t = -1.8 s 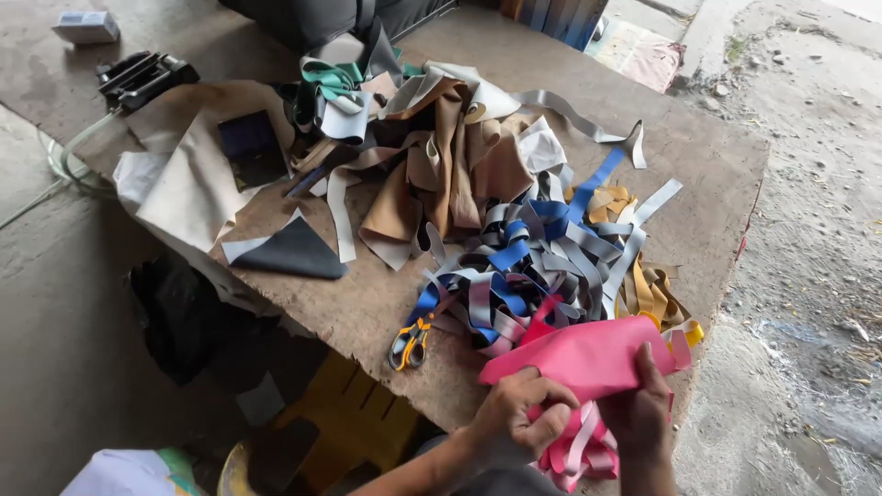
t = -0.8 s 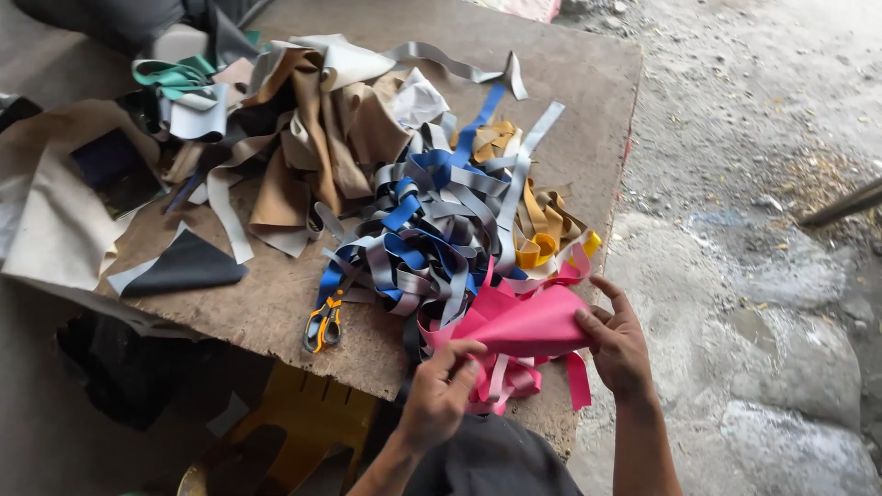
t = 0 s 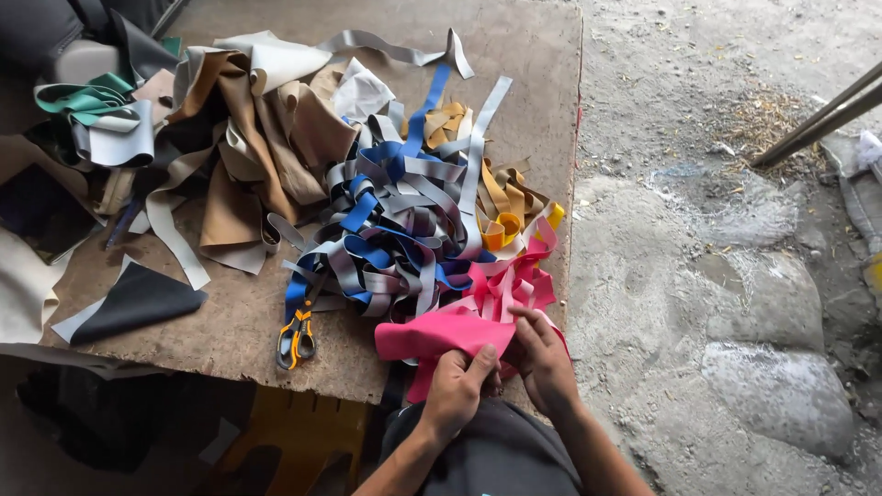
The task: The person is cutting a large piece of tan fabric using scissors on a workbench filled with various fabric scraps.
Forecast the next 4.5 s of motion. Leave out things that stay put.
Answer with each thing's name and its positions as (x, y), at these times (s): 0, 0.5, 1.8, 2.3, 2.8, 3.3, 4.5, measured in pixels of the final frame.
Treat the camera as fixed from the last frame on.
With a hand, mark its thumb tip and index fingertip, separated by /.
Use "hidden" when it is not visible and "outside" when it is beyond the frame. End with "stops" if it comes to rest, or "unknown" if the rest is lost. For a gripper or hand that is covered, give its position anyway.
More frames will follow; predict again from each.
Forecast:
pink fabric piece: (448, 338) (500, 316) (442, 275) (444, 279) (449, 274) (454, 282) (459, 282)
yellow-handled scissors: (299, 331) (299, 331) (305, 322) (302, 319) (313, 336) (367, 408) (497, 426)
left hand: (493, 344)/(497, 377) (525, 373)/(485, 402) (295, 320)/(271, 314) (314, 337)/(289, 339) (319, 364)/(310, 371) (381, 413)/(380, 439) (517, 472)/(505, 475)
right hand: (520, 322)/(509, 311) (561, 265)/(565, 250) (468, 361)/(466, 348) (470, 356)/(465, 340) (476, 360)/(473, 340) (487, 369)/(480, 351) (497, 385)/(497, 335)

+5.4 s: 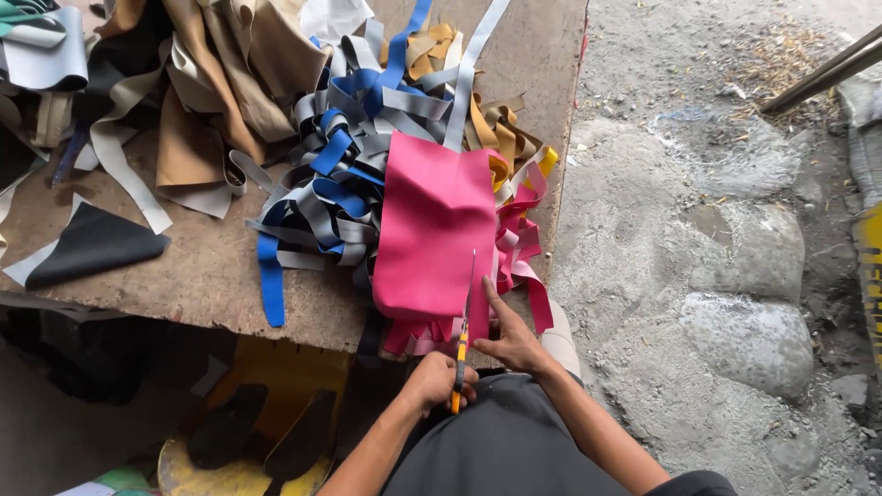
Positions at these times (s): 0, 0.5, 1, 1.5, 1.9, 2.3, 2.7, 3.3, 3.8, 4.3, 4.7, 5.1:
pink fabric piece: (436, 231) (437, 241) (440, 230) (448, 220) (456, 209) (467, 195) (458, 194) (450, 223) (454, 221) (453, 236) stops
yellow-handled scissors: (463, 342) (466, 307) (467, 285) (472, 259) (481, 237) (494, 213) (492, 208) (412, 333) (408, 394) (415, 377) (423, 376) (429, 369)
left hand: (477, 378)/(471, 386) (484, 334)/(476, 340) (475, 311)/(472, 319) (468, 287)/(478, 292) (481, 260)/(484, 265) (492, 238)/(494, 243) (492, 231)/(494, 236) (403, 376)/(404, 376) (396, 441)/(391, 436) (415, 417)/(407, 416) (422, 416)/(422, 418) (433, 407)/(435, 406)
right hand: (474, 342)/(485, 273) (486, 352)/(485, 285) (494, 360)/(487, 296) (511, 363)/(502, 296) (517, 362)/(515, 298) (518, 361)/(521, 298) (506, 358)/(498, 299) (472, 309)/(482, 294) (472, 291)/(476, 296) (452, 326)/(486, 260) (448, 329)/(476, 273) (455, 319)/(478, 262)

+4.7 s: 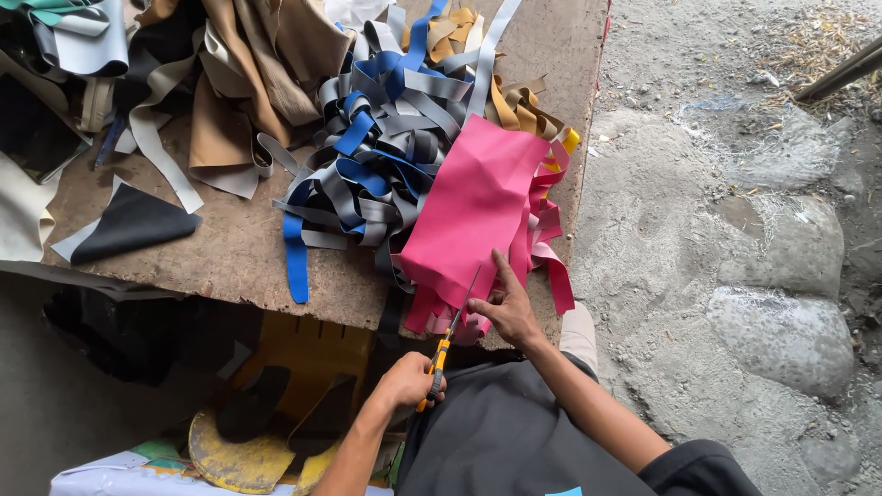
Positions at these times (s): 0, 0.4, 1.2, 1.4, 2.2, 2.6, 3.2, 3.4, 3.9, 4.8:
pink fabric piece: (473, 209) (472, 214) (480, 218) (477, 225) (488, 228) (495, 223) (502, 218) (499, 215) (501, 206) (494, 221)
yellow-handled scissors: (442, 349) (449, 343) (473, 314) (478, 300) (497, 295) (506, 264) (526, 239) (529, 235) (520, 213) (417, 366)
left hand: (441, 387)/(441, 389) (453, 380)/(454, 379) (475, 348)/(474, 352) (482, 335)/(479, 334) (494, 330)/(498, 338) (499, 301)/(498, 306) (528, 272)/(519, 275) (529, 268)/(522, 269) (524, 247)/(522, 245) (408, 402)/(403, 399)
right hand: (468, 303)/(496, 248) (475, 294)/(497, 239) (506, 256)/(518, 219) (505, 263)/(519, 214) (527, 241)/(540, 205) (534, 251)/(556, 197) (541, 261)/(558, 201) (547, 260)/(564, 202) (537, 256)/(547, 197) (477, 307)/(483, 307)

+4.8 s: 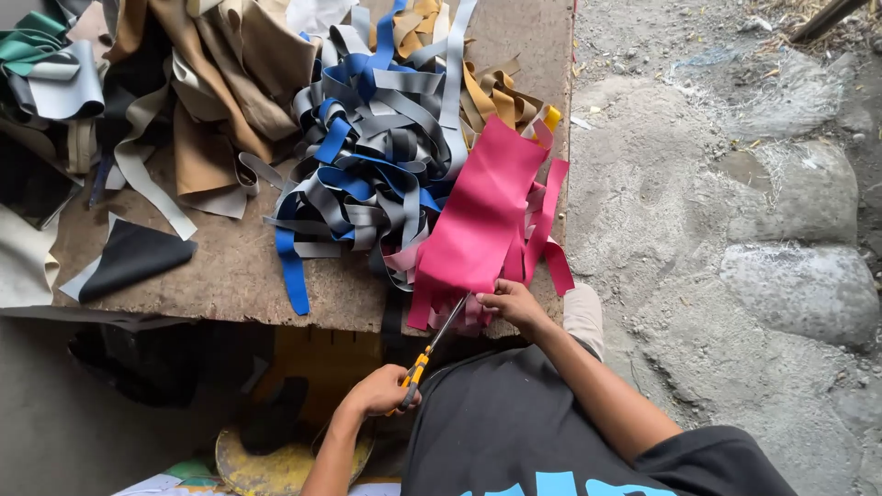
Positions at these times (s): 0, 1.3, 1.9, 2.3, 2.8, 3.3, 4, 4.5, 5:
pink fabric piece: (482, 209) (477, 212) (477, 213) (474, 206) (473, 214) (476, 203) (474, 207) (486, 216) (483, 229)
yellow-handled scissors: (422, 362) (445, 352) (454, 342) (460, 326) (464, 308) (461, 303) (474, 284) (481, 287) (482, 271)
left hand: (417, 399)/(411, 397) (449, 388)/(447, 391) (457, 376)/(457, 380) (462, 356)/(466, 361) (467, 336)/(466, 341) (463, 325)/(461, 327) (475, 321)/(480, 324) (484, 319)/(488, 320) (488, 307)/(490, 301)
right hand: (476, 297)/(481, 296) (466, 304)/(484, 256) (480, 279)/(484, 243) (478, 283)/(494, 223) (472, 283)/(490, 227) (497, 217)/(506, 179) (502, 212)/(505, 184) (510, 214)/(520, 170) (495, 244)/(509, 184)

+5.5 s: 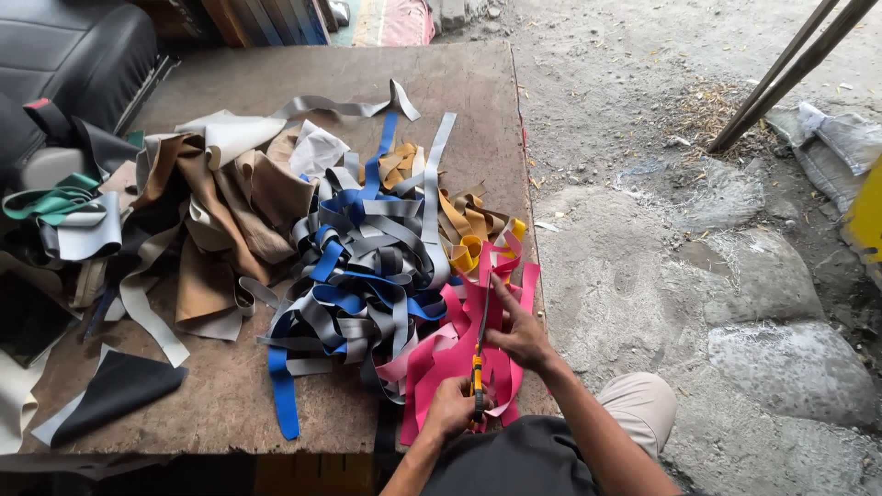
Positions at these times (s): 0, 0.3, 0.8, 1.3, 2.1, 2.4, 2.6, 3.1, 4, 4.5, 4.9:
pink fabric piece: (469, 324) (472, 320) (469, 313) (443, 268) (457, 268) (449, 280) (450, 284) (449, 294) (456, 305) stops
yellow-handled scissors: (477, 366) (476, 367) (476, 368) (458, 372) (465, 376) stops
left hand: (484, 402)/(491, 394) (481, 407)/(484, 402) (486, 401)/(486, 406) (478, 411)/(476, 402) (480, 414)/(480, 418) (481, 410)/(482, 411) stops
right hand: (487, 335)/(494, 270) (478, 327)/(494, 275) (468, 307)/(473, 302) (452, 249)/(437, 243) (480, 287)/(480, 265) (467, 317)/(476, 270) (466, 321)/(475, 270) (471, 306)/(473, 271) (479, 307)/(480, 270) (475, 333)/(478, 275) (478, 305)/(483, 265)

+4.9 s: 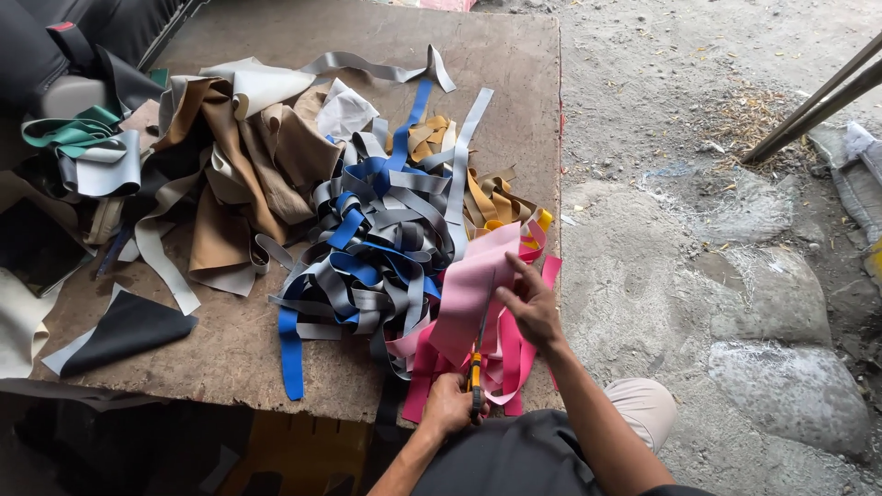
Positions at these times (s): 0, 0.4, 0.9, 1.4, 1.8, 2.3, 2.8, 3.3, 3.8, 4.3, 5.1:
pink fabric piece: (471, 289) (470, 294) (474, 306) (465, 320) (452, 323) (453, 343) (467, 240) (467, 260) (476, 276) (467, 293) (471, 311)
yellow-handled scissors: (477, 361) (478, 357) (484, 357) (481, 347) (459, 347) (410, 352) (459, 367) (471, 370) (470, 374) (467, 376) (480, 378)
left hand: (479, 397)/(484, 397) (482, 394)/(486, 396) (490, 396)/(492, 390) (492, 385)/(484, 385) (479, 382)/(475, 376) (430, 379)/(432, 375) (468, 403)/(469, 377) (479, 408)/(476, 399) (481, 414)/(476, 411) (476, 415)/(478, 414) (489, 416)/(497, 414)
right hand: (497, 293)/(507, 253) (491, 314)/(497, 261) (498, 296)/(507, 251) (493, 336)/(497, 274) (497, 318)/(505, 257) (473, 294)/(473, 299) (491, 238)/(495, 230) (489, 293)/(488, 267) (485, 317)/(496, 267) (476, 348)/(484, 279) (486, 366)/(488, 291)

